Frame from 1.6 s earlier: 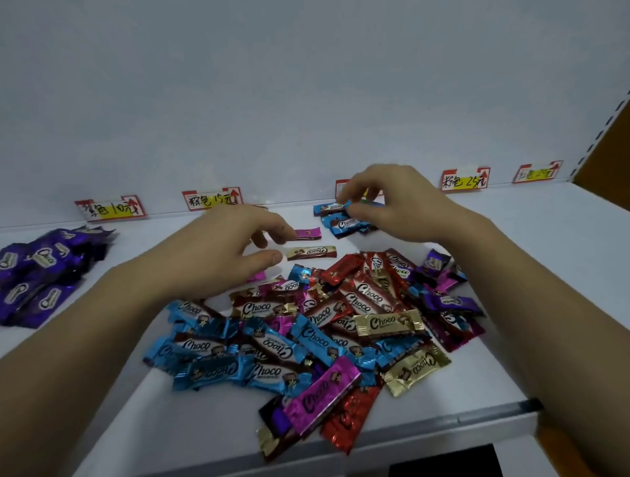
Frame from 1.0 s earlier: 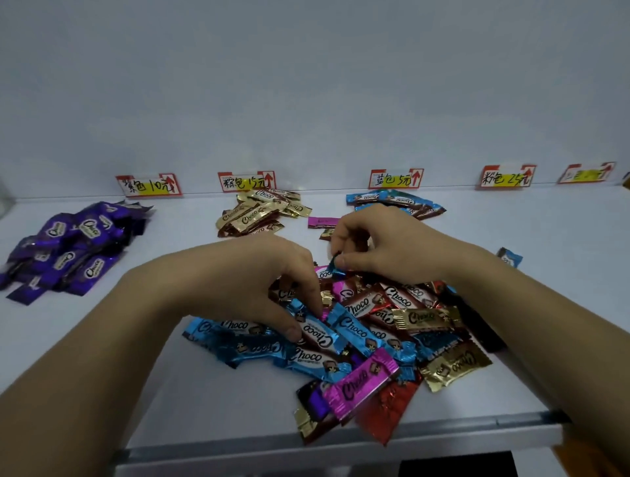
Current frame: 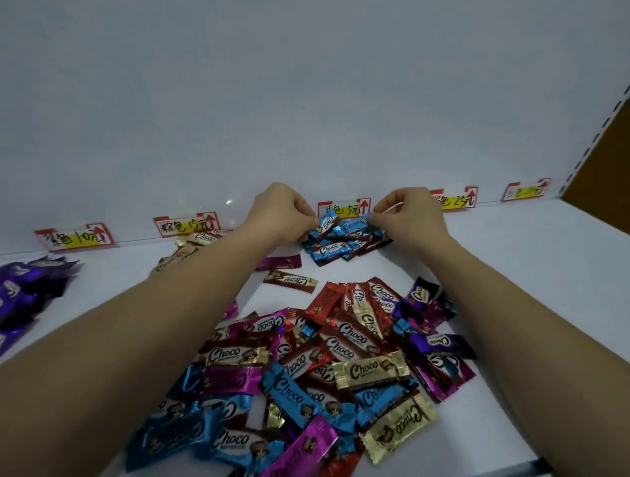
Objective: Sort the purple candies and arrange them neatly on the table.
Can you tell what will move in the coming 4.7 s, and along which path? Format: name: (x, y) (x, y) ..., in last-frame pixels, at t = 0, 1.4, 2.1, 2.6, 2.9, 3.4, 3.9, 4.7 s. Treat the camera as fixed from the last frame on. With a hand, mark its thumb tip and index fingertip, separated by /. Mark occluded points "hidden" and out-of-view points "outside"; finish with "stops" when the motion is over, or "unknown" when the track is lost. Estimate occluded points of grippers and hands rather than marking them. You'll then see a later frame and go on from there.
blue Choco candy: (324, 225) (292, 246) hidden hidden hidden hidden hidden hidden
blue Choco candy: (354, 225) (318, 244) hidden hidden hidden hidden hidden hidden
blue Choco candy: (175, 436) (213, 404) (285, 235) (325, 231) hidden hidden hidden hidden
blue Choco candy: (290, 395) (295, 387) (346, 228) (361, 229) hidden hidden hidden hidden
blue Choco candy: (151, 359) (151, 359) (151, 359) (151, 359) (151, 359) (151, 359) (159, 356) (274, 231)
blue Choco candy: (226, 408) (226, 408) (226, 408) (226, 408) (226, 408) (226, 408) (217, 402) (346, 227)
left hand: (318, 219)/(316, 220) (159, 464)/(189, 422) (273, 231)/(278, 237) (325, 224)/(311, 234) (304, 250)/(295, 251) (162, 346)/(192, 325) (152, 369)/(168, 337) (260, 231)/(264, 235)
right hand: (369, 214)/(376, 215) (276, 384)/(259, 353) (365, 221)/(363, 221) (373, 222)/(382, 227) (328, 242)/(327, 240) (223, 356)/(212, 349) (205, 420)/(195, 391) (359, 212)/(364, 225)

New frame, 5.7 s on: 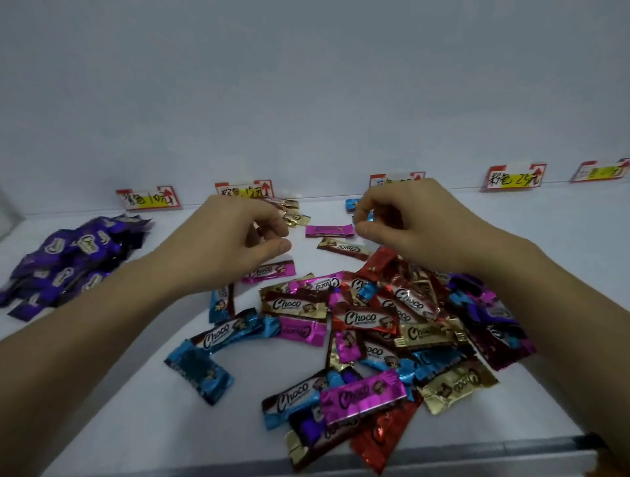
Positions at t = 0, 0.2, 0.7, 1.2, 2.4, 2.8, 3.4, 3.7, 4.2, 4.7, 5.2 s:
blue Choco candy: (220, 302) (220, 302) (213, 298) (226, 270) hidden hidden hidden hidden hidden hidden hidden
blue Choco candy: (225, 330) (225, 330) (211, 335) (269, 265) (371, 204) hidden hidden hidden hidden hidden hidden
blue Choco candy: (256, 328) (256, 328) (256, 328) (256, 328) (256, 328) (256, 328) (219, 272) (216, 245) (292, 221) (365, 210) hidden
blue Choco candy: (199, 371) (199, 371) (199, 371) (199, 371) (199, 371) (199, 371) (192, 367) (220, 329) (392, 197) (399, 198) hidden
left hand: (293, 243)/(291, 235) (252, 271)/(255, 261) (213, 302)/(232, 287) (227, 268)/(230, 268) (348, 204)/(323, 218) (274, 306)/(267, 301) (231, 271)/(220, 269) (218, 237)/(217, 237) (285, 219)/(287, 214) (362, 198)/(340, 201) (311, 334)/(303, 329)
right hand: (356, 224)/(358, 226) (315, 258)/(311, 256) (219, 330)/(218, 308) (284, 263)/(290, 265) (391, 191)/(396, 193) (335, 259)/(332, 260) (164, 396)/(201, 349) (222, 338)/(233, 326) (401, 196)/(406, 197) (407, 184)/(415, 191) (344, 294)/(336, 287)

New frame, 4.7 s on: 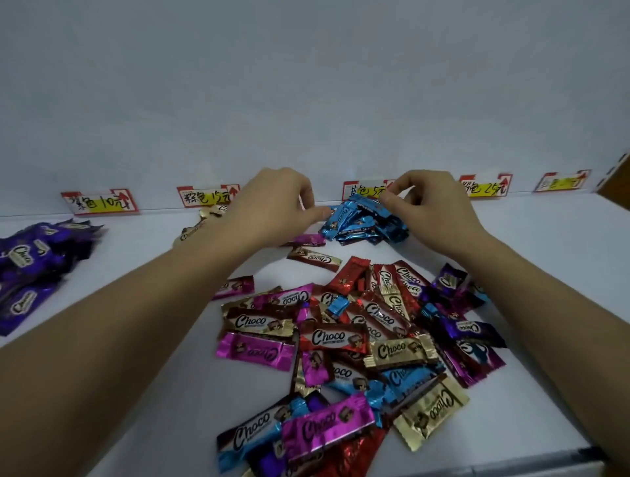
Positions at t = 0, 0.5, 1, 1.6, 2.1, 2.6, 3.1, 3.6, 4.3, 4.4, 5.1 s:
blue Choco candy: (258, 430) (258, 430) (254, 408) (249, 324) (261, 310) (345, 216) (351, 223) stops
blue Choco candy: (351, 379) (351, 379) (359, 381) (368, 384) (365, 281) (377, 202) hidden hidden hidden hidden hidden
blue Choco candy: hidden hidden hidden (347, 288) (347, 288) (347, 288) (347, 288) (347, 288) (344, 270) (344, 267) (341, 246)
blue Choco candy: hidden hidden hidden hidden (409, 371) (409, 371) (409, 371) (409, 371) (399, 298) (395, 283) (411, 253)
left hand: (335, 206)/(312, 209) (274, 360)/(267, 352) (274, 466)/(265, 394) (242, 340)/(255, 337) (252, 338)/(253, 311) (336, 211)/(333, 211) (352, 243)/(349, 237) (348, 305)/(381, 283) (360, 316)/(358, 298) (359, 311)/(355, 298) (346, 274)/(330, 246)
right hand: (380, 192)/(388, 199) (311, 313)/(303, 304) (308, 429)/(303, 375) (347, 398)/(339, 351) (396, 279)/(388, 284) (397, 199)/(396, 204) (382, 216)/(381, 217) (424, 397)/(384, 354) (405, 280)/(396, 290) (407, 267)/(397, 281) (415, 237)/(426, 242)

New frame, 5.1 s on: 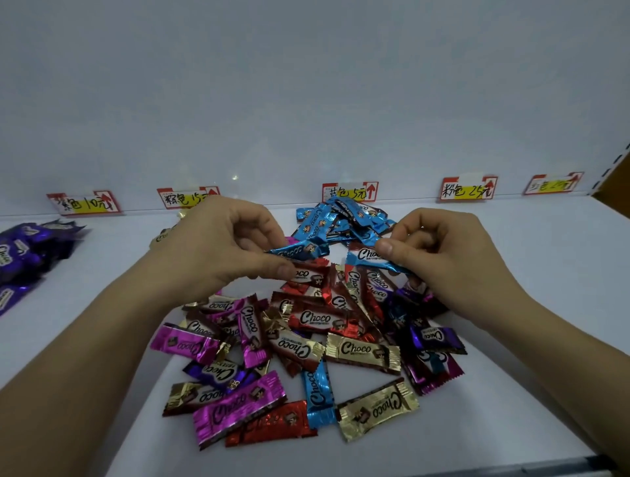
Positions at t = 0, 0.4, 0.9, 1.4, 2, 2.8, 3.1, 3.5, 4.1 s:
blue Choco candy: (298, 251) (320, 259) (319, 202) (323, 226) hidden hidden hidden hidden hidden
blue Choco candy: (374, 258) (376, 258) (358, 214) hidden hidden hidden hidden hidden hidden
blue Choco candy: (318, 393) (318, 393) (318, 393) (318, 393) (316, 400) (332, 305) (309, 226) (319, 220) hidden
blue Choco candy: hidden hidden (396, 314) (396, 314) (396, 314) (402, 309) (370, 221) (350, 204) hidden
left hand: (298, 279)/(288, 250) (303, 265)/(293, 257) (304, 209)/(299, 202) (316, 215)/(307, 214) (303, 374)/(349, 370) (330, 314)/(323, 298) (308, 216)/(303, 219) (321, 204)/(302, 217) (343, 219)/(331, 197)
right hand: (375, 242)/(389, 247) (378, 241)/(391, 248) (375, 199)/(378, 195) (364, 216)/(373, 214) (427, 312)/(379, 311) (423, 293)/(416, 291) (393, 222)/(392, 226) (360, 195)/(369, 199) (398, 206)/(380, 203)

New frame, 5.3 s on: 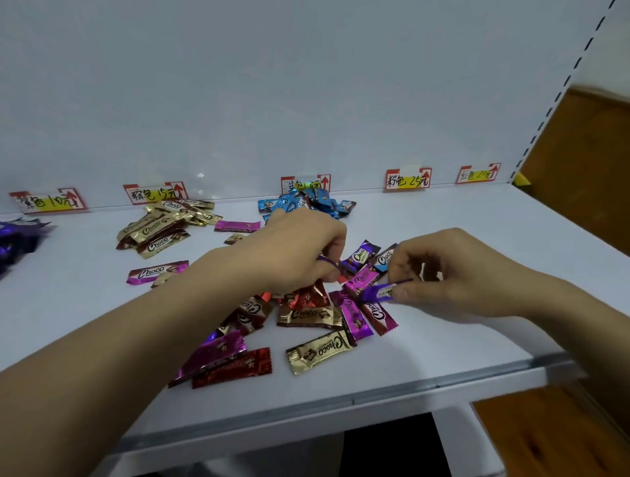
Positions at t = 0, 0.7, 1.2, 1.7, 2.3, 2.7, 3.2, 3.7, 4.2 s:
purple Choco candy: (382, 292) (187, 223) (28, 258) (32, 259) (37, 261) (37, 261) (37, 261) hidden hidden
purple Choco candy: (335, 263) (99, 241) outside outside outside outside outside hidden hidden
purple Choco candy: (361, 256) (361, 256) (361, 256) (361, 256) (361, 256) (361, 256) (264, 255) (160, 238) outside
purple Choco candy: (188, 334) (188, 334) (188, 334) (188, 334) (188, 334) (188, 334) (187, 334) (69, 260) outside
left hand: (345, 269)/(338, 257) (72, 228)/(70, 235) outside (115, 253)/(114, 235) (332, 246)/(337, 237) (298, 252)/(310, 246) (183, 350)/(215, 318) (72, 262)/(63, 255) outside
right hand: (389, 294)/(392, 284) (200, 222)/(206, 220) (44, 251)/(54, 254) (145, 246)/(139, 238) (377, 238)/(354, 236) (362, 256)/(357, 247) (278, 244)/(273, 240) (178, 233)/(185, 227) (29, 255)/(31, 254)

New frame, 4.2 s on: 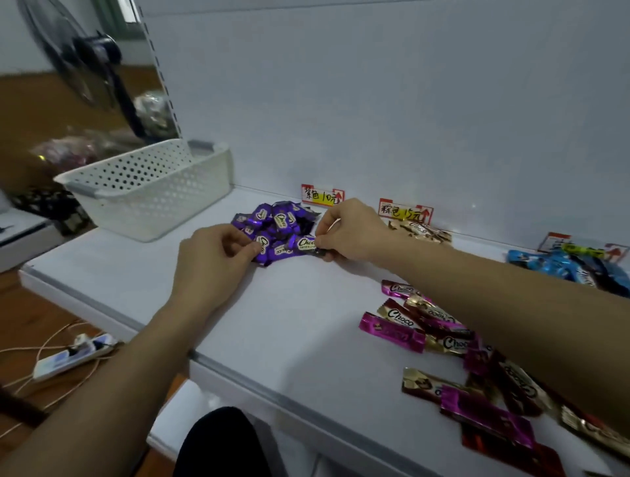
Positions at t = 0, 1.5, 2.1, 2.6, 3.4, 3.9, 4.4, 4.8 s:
gold Choco candy: (429, 309) (454, 333) (436, 280) (375, 245) (395, 259) hidden hidden hidden
gold Choco candy: hidden hidden (517, 318) (410, 264) (426, 269) stops
gold Choco candy: hidden (469, 374) (469, 374) (469, 374) (471, 383) (497, 290) (416, 235) (417, 236)
gold Choco candy: (425, 385) (425, 385) (425, 385) (425, 385) (430, 384) (456, 332) (384, 245) (398, 256)
left hand: (261, 244)/(251, 249) (453, 335)/(452, 332) (435, 275)/(440, 268) (372, 237)/(363, 238) (447, 427)/(445, 382) (455, 323)/(447, 334) (378, 236)/(368, 240) (391, 238)/(385, 233)
right hand: (317, 239)/(320, 239) (535, 394)/(493, 345) (528, 316)/(524, 303) (419, 260)/(424, 254) (484, 385)/(456, 351) (507, 308)/(504, 300) (423, 238)/(431, 242) (465, 272)/(484, 270)

